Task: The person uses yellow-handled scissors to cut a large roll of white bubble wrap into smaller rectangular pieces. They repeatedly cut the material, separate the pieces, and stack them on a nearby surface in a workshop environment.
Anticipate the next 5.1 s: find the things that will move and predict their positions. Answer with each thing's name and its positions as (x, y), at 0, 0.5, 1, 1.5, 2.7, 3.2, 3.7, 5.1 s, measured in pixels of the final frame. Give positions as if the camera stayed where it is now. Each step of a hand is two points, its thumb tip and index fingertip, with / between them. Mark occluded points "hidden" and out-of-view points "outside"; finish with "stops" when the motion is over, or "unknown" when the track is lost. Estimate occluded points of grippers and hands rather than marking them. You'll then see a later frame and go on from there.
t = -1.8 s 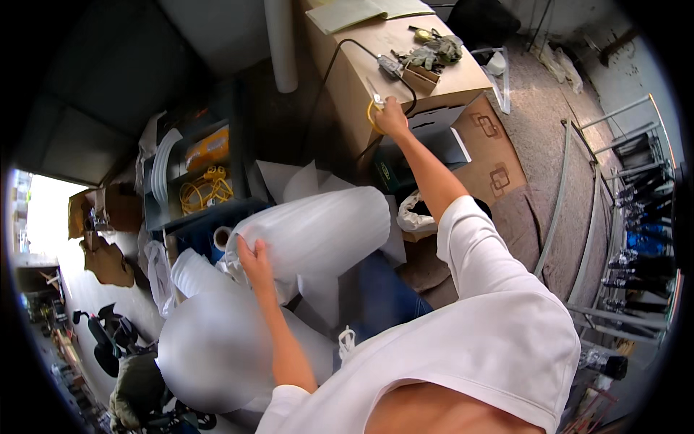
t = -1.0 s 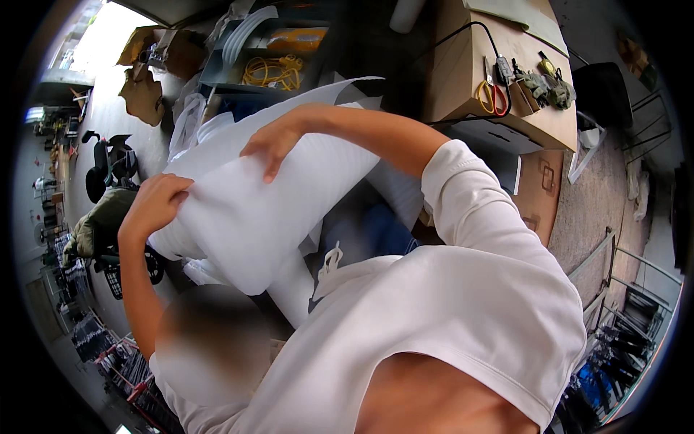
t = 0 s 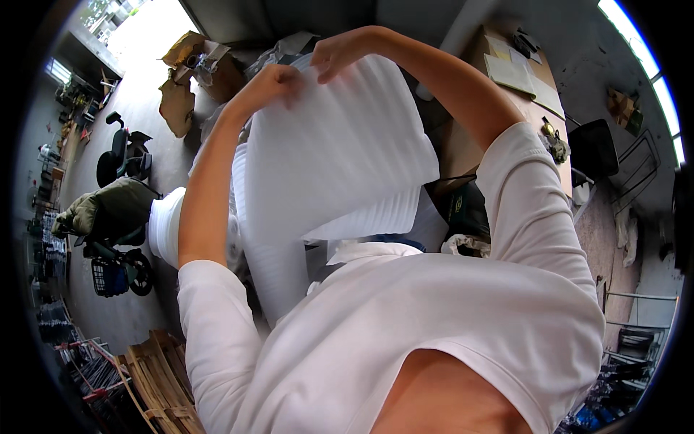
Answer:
long white foam wrap sheet: (331, 152) (353, 118) (255, 132) (314, 125) (259, 131) (321, 121) (321, 132) (317, 128)
stack of white foam wrap pieces: hidden hidden (458, 175) (386, 126) (448, 189) (365, 103) (378, 93) (394, 118)
left hand: (299, 86)/(303, 86) (284, 37)/(284, 49) (169, 64)/(172, 66) (314, 44)/(312, 49) (176, 56)/(176, 62) (330, 35)/(329, 44) (319, 63)/(319, 67) (291, 76)/(289, 78)
right hand: (324, 80)/(330, 77) (303, 43)/(301, 42) (487, 193)/(485, 195) (345, 53)/(339, 50) (475, 207)/(473, 205) (348, 57)/(342, 50) (338, 58)/(333, 49) (349, 46)/(344, 43)

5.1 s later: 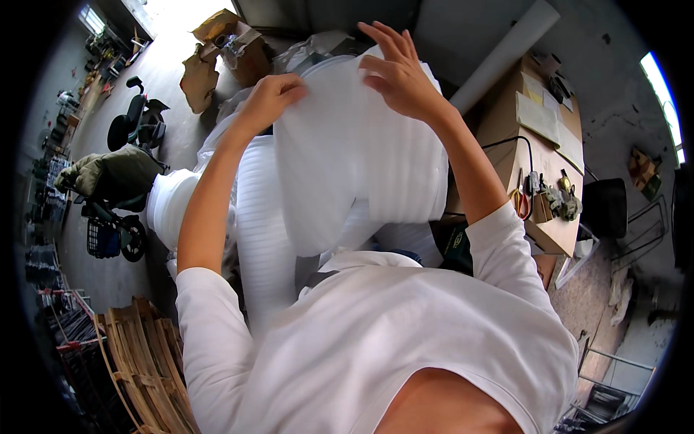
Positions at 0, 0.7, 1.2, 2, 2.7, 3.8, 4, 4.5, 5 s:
long white foam wrap sheet: (320, 157) (300, 165) (278, 163) (333, 155) (277, 157) (309, 145) (312, 135) (304, 153) (240, 159)
stack of white foam wrap pieces: (403, 163) (368, 131) (425, 191) (392, 126) (371, 144) (389, 131) (402, 115) (382, 141) (428, 222)
left hand: (303, 92)/(301, 94) (279, 68)/(281, 72) (300, 54)/(298, 54) (330, 89)/(333, 86) (221, 55)/(220, 54) (315, 86)/(315, 85) (303, 84)/(303, 83) (320, 80)/(317, 84) (178, 67)/(180, 70)
right hand: (370, 71)/(366, 67) (370, 172)/(364, 170) (391, 147)/(389, 141) (348, 88)/(343, 79) (380, 206)/(381, 201) (365, 73)/(359, 69) (389, 64)/(377, 57) (351, 84)/(342, 79) (450, 231)/(447, 229)

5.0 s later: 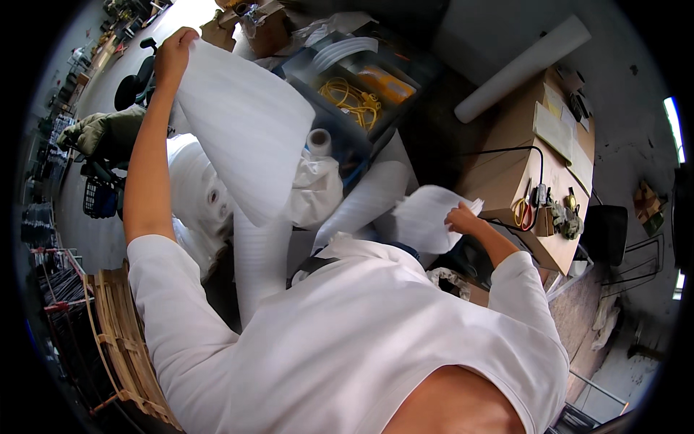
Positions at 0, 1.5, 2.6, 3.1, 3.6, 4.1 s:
long white foam wrap sheet: (247, 130) (245, 155) (288, 123) (273, 138) (241, 142) (310, 103)
stack of white foam wrap pieces: (430, 217) (381, 144) (392, 120) (362, 105) (428, 193) (367, 125)
left hand: (194, 31)/(196, 34) (217, 29)/(216, 35) (329, 82)/(331, 81) (289, 51)/(285, 60) (255, 41)/(249, 43) (302, 78)/(303, 79)
right hand: (451, 229)/(449, 227) (409, 203)/(404, 204) (359, 79)/(349, 66) (371, 126)/(361, 119) (413, 156)/(410, 150) (381, 76)/(379, 62)

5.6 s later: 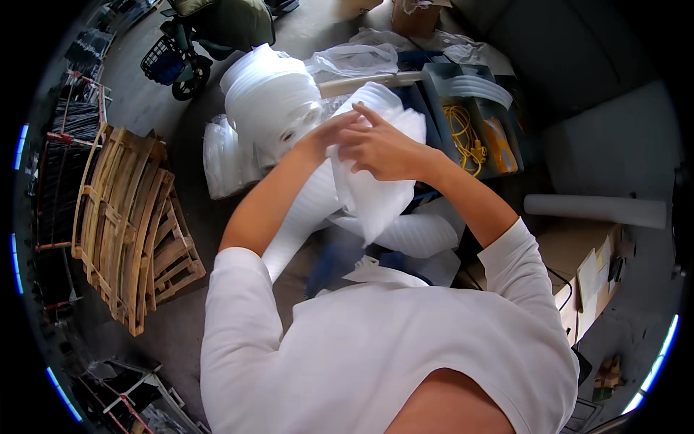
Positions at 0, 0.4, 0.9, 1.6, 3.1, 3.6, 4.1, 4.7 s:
stack of white foam wrap pieces: (374, 179) (330, 131) (297, 149) (265, 88) (264, 82) stops
wide white foam wrap sheet: (412, 233) (412, 233) (412, 233) (412, 233) (412, 233) (408, 239) (390, 221) (402, 215)
left hand: (357, 102)/(373, 122) (299, 137)/(289, 121) (266, 121)/(265, 123) (236, 124)/(234, 118) (450, 160)/(460, 121) (443, 223)/(444, 216) (408, 246)/(399, 224) (409, 180)/(410, 169)
right hand: (360, 167)/(351, 161) (301, 92)/(302, 74) (293, 116)/(293, 119) (271, 72)/(282, 66) (412, 243)/(408, 243) (449, 249)/(453, 244) (409, 227)/(405, 229) (471, 200)/(465, 192)

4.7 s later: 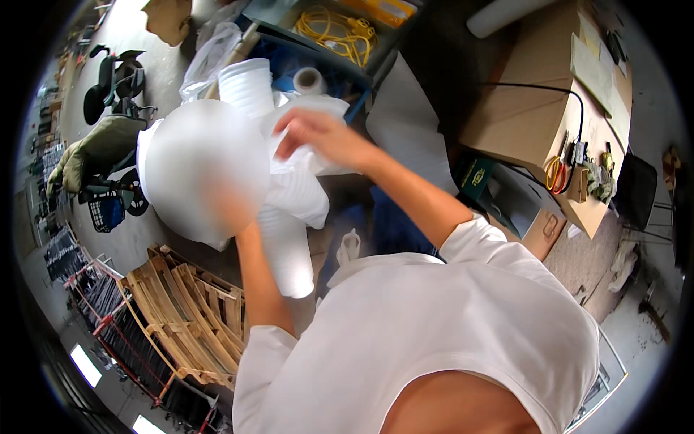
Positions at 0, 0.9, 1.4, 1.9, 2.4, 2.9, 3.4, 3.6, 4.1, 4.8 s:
wide white foam wrap sheet: (293, 179) (253, 40) (172, 108) (291, 98) (319, 97) (213, 123) (256, 138) (263, 95) (269, 105) (271, 124)
small bunch of white foam wrap strips: hidden hidden hidden hidden hidden (402, 126) (328, 224) (294, 202) (346, 171) (338, 216)
left hand: (237, 171)/(231, 161) (134, 199)/(124, 191) unknown

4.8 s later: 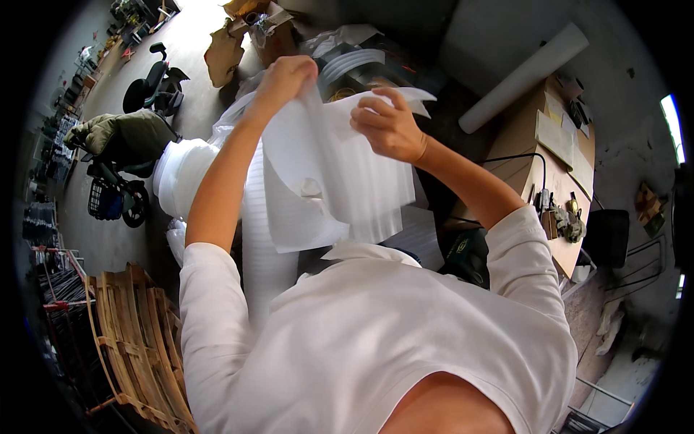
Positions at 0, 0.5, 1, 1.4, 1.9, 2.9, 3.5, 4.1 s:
wide white foam wrap sheet: (301, 163) (263, 123) (325, 141) (332, 209) (357, 187) (366, 200) (340, 155) (221, 98)
small bunch of white foam wrap strips: (380, 179) (445, 200) (408, 116) (392, 165) (412, 230) (428, 236) (380, 190) (323, 110)
left hand: (308, 66)/(310, 73) (235, 34)/(241, 40) (298, 96)/(289, 82) (328, 189)/(323, 164) (384, 209)/(392, 202) (369, 224)/(368, 223) (316, 187)/(314, 185) (158, 193)/(152, 190)
right hand: (367, 126)/(360, 123) (433, 174)/(432, 173) (382, 64)/(379, 60) (408, 111)/(407, 109) (420, 205)/(421, 205) (435, 229)/(436, 229) (378, 194)/(381, 193) (302, 115)/(297, 115)

